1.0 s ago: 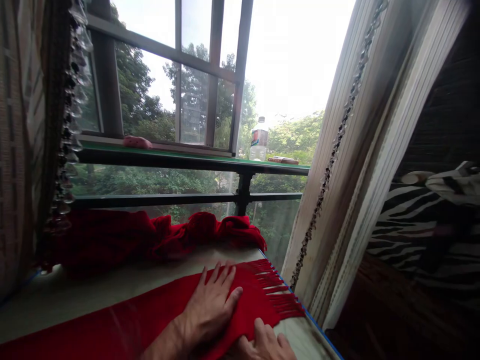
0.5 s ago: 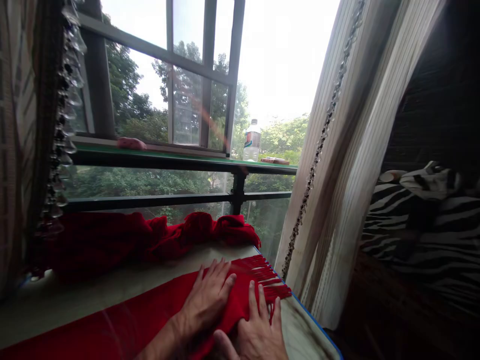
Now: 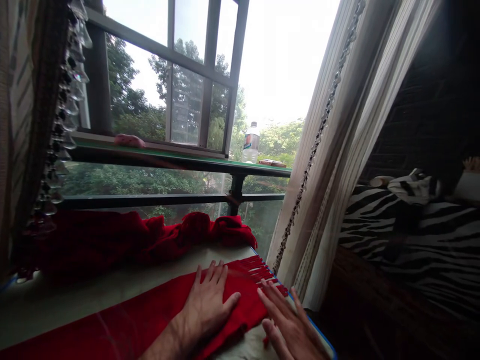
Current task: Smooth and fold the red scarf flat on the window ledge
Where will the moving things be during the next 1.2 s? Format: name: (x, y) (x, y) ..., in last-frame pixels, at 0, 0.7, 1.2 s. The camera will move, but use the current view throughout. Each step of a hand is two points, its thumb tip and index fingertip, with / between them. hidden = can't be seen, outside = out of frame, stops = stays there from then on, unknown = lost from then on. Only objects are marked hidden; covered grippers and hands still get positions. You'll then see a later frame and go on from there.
red fringed scarf: (154, 320) (160, 315) (159, 311)
right hand: (257, 336)/(247, 300) (297, 300)/(292, 306) (289, 311)/(277, 300)

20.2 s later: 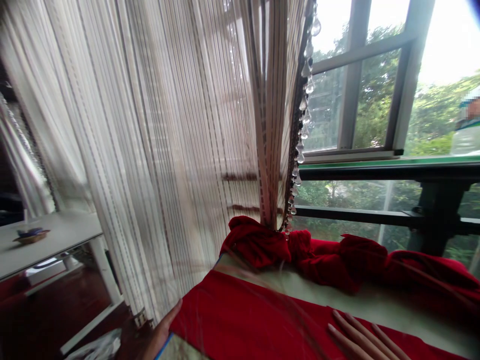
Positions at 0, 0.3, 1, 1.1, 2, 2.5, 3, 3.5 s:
red fringed scarf: hidden hidden (297, 340) (297, 339) (299, 340) (296, 341) (309, 340) (311, 338)

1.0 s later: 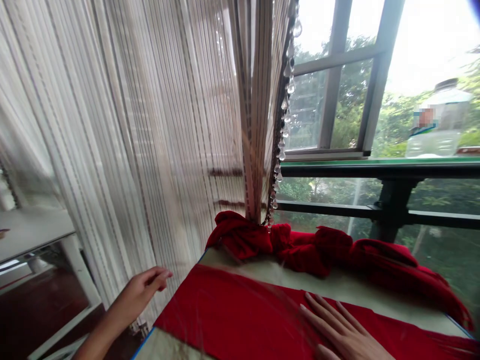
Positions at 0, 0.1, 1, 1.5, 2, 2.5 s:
red fringed scarf: (274, 322) (274, 321) (276, 323) (274, 323) (284, 321) (286, 319)
left hand: (174, 270)/(173, 282) (208, 265)/(211, 270) (240, 276)/(239, 275) (241, 272)/(243, 269) (264, 321)/(266, 284) (284, 298)/(289, 282)

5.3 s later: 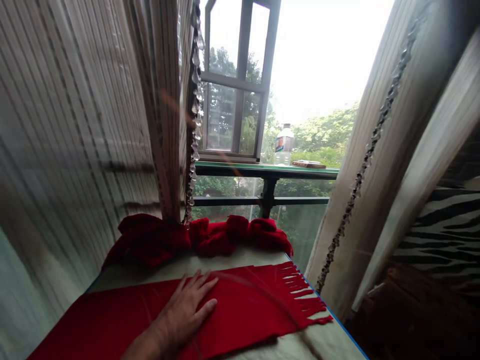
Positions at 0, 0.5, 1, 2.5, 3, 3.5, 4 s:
red fringed scarf: (195, 315) (193, 315) (190, 303) (212, 299) stops
left hand: (216, 302)/(219, 281) (214, 305)/(219, 281) (215, 296)/(219, 272) (217, 270)/(219, 272) (214, 273)/(216, 273) (216, 267)/(217, 271) (217, 288)/(223, 268)

